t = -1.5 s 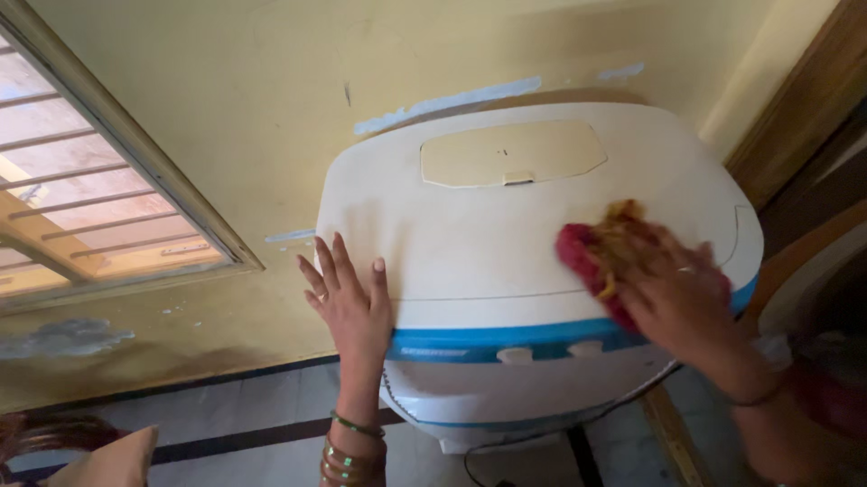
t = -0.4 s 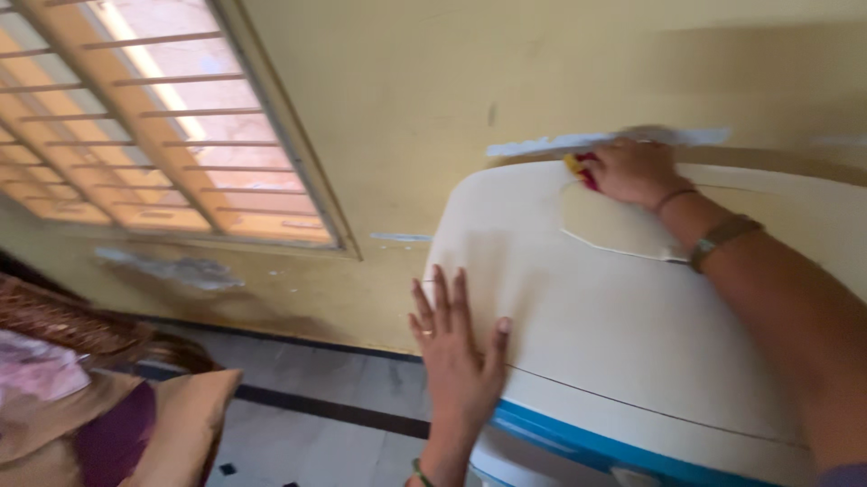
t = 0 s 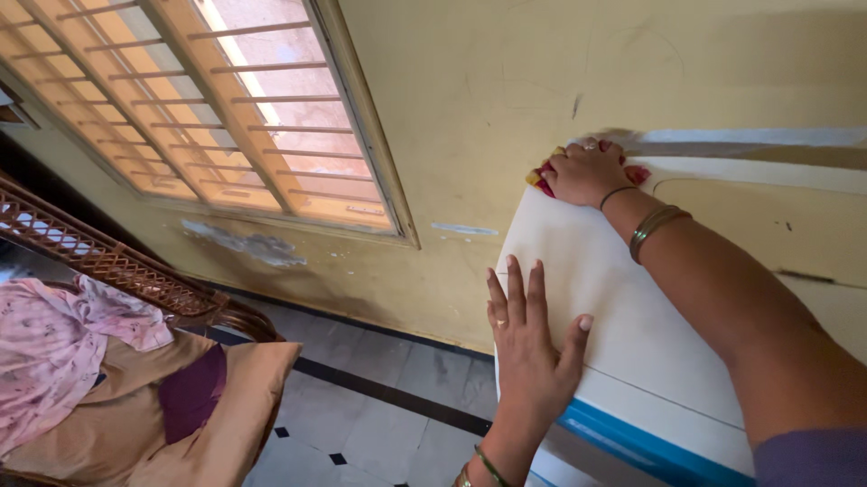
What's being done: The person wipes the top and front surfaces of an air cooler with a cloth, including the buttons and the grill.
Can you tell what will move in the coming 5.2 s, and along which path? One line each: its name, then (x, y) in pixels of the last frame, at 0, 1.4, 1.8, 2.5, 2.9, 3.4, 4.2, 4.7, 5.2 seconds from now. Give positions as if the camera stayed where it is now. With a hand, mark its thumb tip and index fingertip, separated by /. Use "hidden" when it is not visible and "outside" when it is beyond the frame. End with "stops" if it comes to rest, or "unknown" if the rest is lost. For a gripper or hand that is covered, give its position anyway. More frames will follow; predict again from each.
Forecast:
red and yellow cloth: (576, 168) outside (737, 182) (666, 393) outside (702, 418) outside (634, 368) outside
left hand: (588, 318)/(535, 264) (570, 328)/(526, 270) (577, 322)/(533, 267) (564, 332)/(510, 270) (578, 328)/(543, 272) (568, 332)/(542, 271) (567, 334)/(541, 275) (552, 334)/(527, 270) (567, 337)/(539, 275)
right hand: (547, 173)/(559, 170) outside (703, 213)/(726, 178) (653, 455)/(650, 400) outside (617, 459)/(655, 409) outside (560, 386)/(570, 340) outside

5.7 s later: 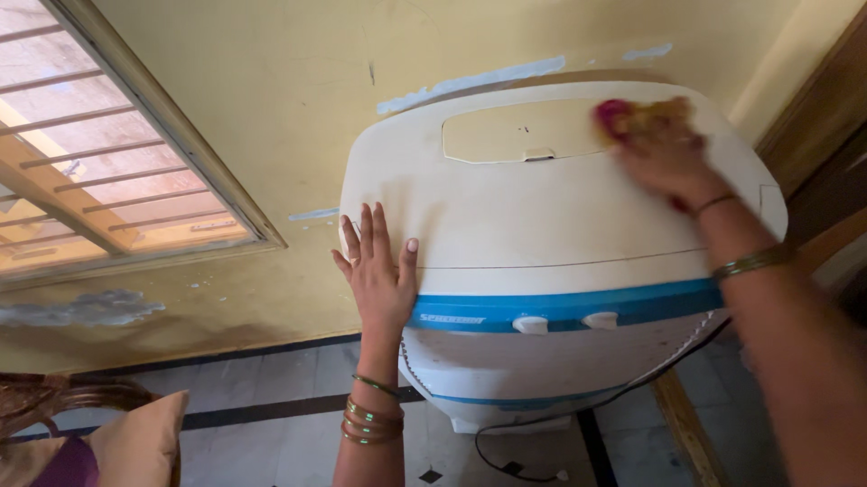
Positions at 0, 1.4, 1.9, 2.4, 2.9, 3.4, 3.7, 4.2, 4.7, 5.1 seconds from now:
red and yellow cloth: (643, 127) (736, 134) (698, 207) (495, 247) (757, 245) (577, 268) (473, 267) (722, 258) (791, 242) (663, 267)
left hand: (413, 240)/(377, 205) (398, 235)/(372, 211) (404, 209)/(369, 197) (396, 213)/(371, 198) (401, 210)/(377, 196) (406, 212)/(381, 191) (389, 216)/(379, 193) (389, 221)/(379, 198) (392, 221)/(379, 199) (401, 227)/(385, 200)
right hand: (613, 150)/(622, 125) (747, 146)/(727, 141) (660, 255)/(661, 217) (473, 309)/(460, 280) (766, 278)/(759, 268) (557, 311)/(543, 299) (444, 322)/(429, 307) (745, 286)/(722, 278) (803, 279)/(793, 262) (651, 318)/(640, 303)

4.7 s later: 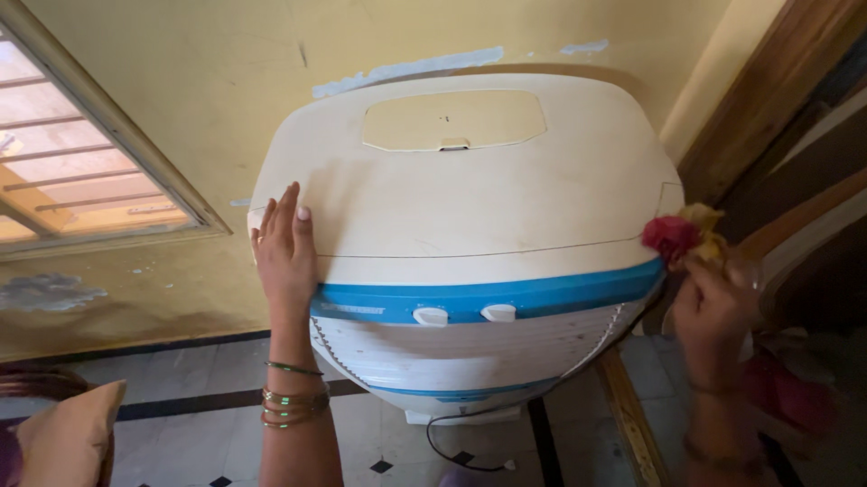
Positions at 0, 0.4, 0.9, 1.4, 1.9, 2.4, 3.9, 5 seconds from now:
red and yellow cloth: (688, 239) (560, 260) (413, 252) (297, 238) (303, 224) (442, 215) (432, 227) (354, 126)
left hand: (302, 208)/(295, 187) (312, 215)/(301, 188) (440, 346)/(429, 287) (269, 280)/(284, 248) (320, 274)/(314, 234) (502, 275)/(492, 223) (327, 211)/(308, 167) (314, 203)/(284, 167)
right hand: (697, 275)/(689, 259) (549, 309)/(538, 294) (385, 334)/(375, 302) (260, 281)/(254, 244) (295, 291)/(282, 241) (455, 288)/(454, 232) (429, 271)/(430, 246) (335, 168)/(338, 146)

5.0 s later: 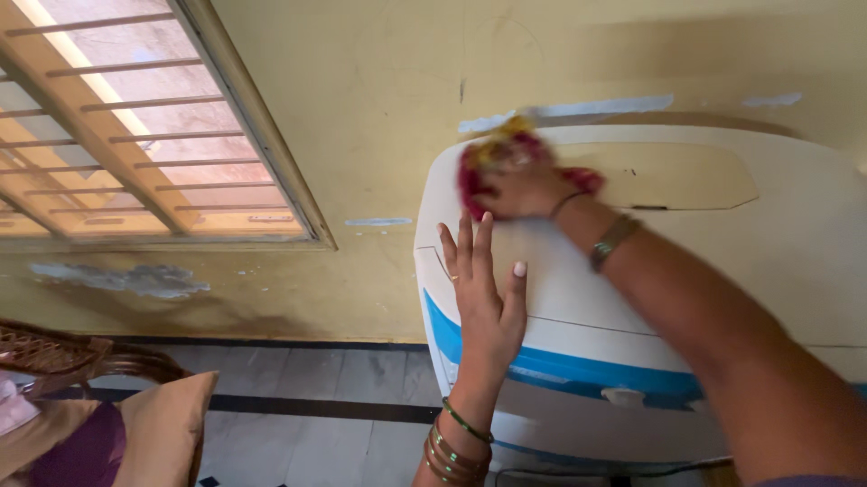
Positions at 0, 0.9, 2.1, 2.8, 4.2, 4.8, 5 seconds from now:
red and yellow cloth: (507, 162) (812, 264) (480, 157) (810, 271) (581, 282) outside (617, 273)
left hand: (522, 262)/(488, 216) (533, 277)/(520, 239) (562, 270)/(519, 215) (560, 272)/(527, 224) (540, 276)/(532, 234) (554, 277)/(539, 239) (554, 283)/(540, 238)
right hand: (482, 205)/(481, 180) (827, 303)/(813, 291) (457, 180)/(454, 159) (812, 312)/(817, 299) (527, 323)/(520, 280) (821, 293)/(813, 291) (572, 315)/(566, 287)

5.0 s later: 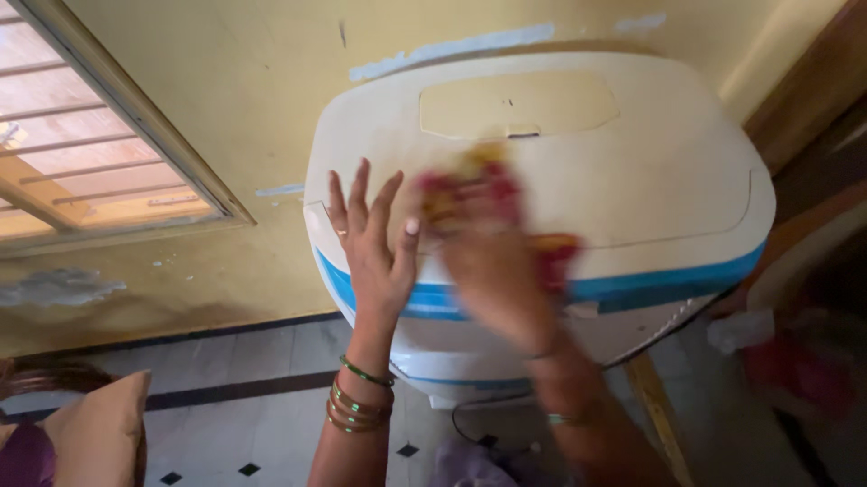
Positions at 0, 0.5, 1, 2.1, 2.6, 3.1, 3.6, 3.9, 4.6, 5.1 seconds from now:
red and yellow cloth: (481, 203) (702, 149) (454, 219) (712, 148) (619, 76) (359, 141) (699, 172) (695, 101) (433, 68) (356, 119)
left hand: (413, 219)/(399, 179) (396, 208)/(382, 176) (396, 209)/(379, 171) (405, 217)/(375, 177) (394, 221)/(350, 194) (388, 221)/(335, 184) (386, 228)/(350, 195) (387, 229)/(366, 199) (387, 229)/(373, 191) (393, 215)/(350, 182)
right hand: (446, 248)/(439, 223) (688, 174)/(705, 153) (420, 290)/(414, 268) (688, 168)/(683, 161) (578, 97)/(586, 86) (347, 199)/(326, 166) (681, 223)/(682, 200) (667, 132)/(676, 117) (393, 93)/(407, 82) (342, 175)/(333, 139)

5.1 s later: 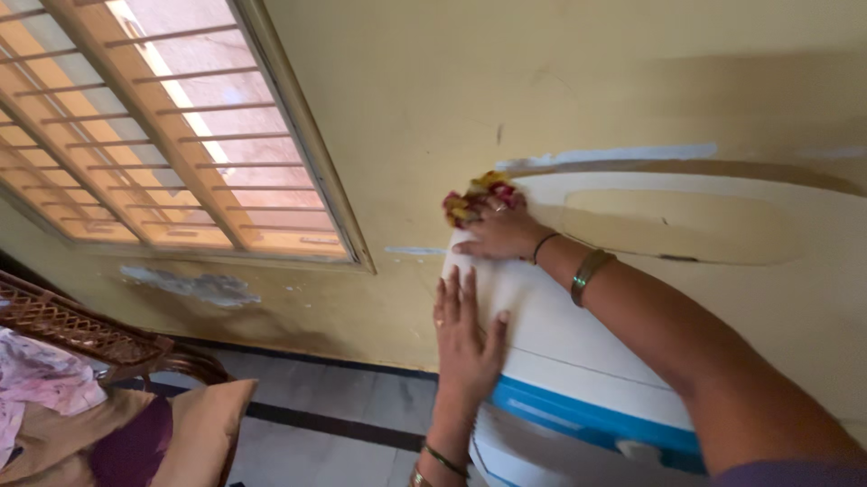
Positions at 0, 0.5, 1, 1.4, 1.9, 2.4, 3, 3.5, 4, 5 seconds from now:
red and yellow cloth: (482, 202) (655, 364) (843, 294) (628, 343) (811, 324) (842, 305) (587, 304) (753, 302) outside outside
left hand: (503, 312)/(469, 270) (487, 321)/(452, 277) (512, 308)/(466, 278) (510, 314)/(479, 279) (524, 323)/(482, 285) (520, 318)/(488, 282) (512, 317)/(491, 282) (506, 321)/(489, 285) (496, 323)/(488, 283) (511, 311)/(481, 277)
right hand: (456, 251)/(455, 214) outside/(657, 435) (764, 343)/(758, 321) (600, 404)/(596, 372) (748, 349)/(759, 296) (806, 350)/(805, 331) (566, 356)/(562, 328) (713, 347)/(713, 284) (832, 324)/(831, 288) outside

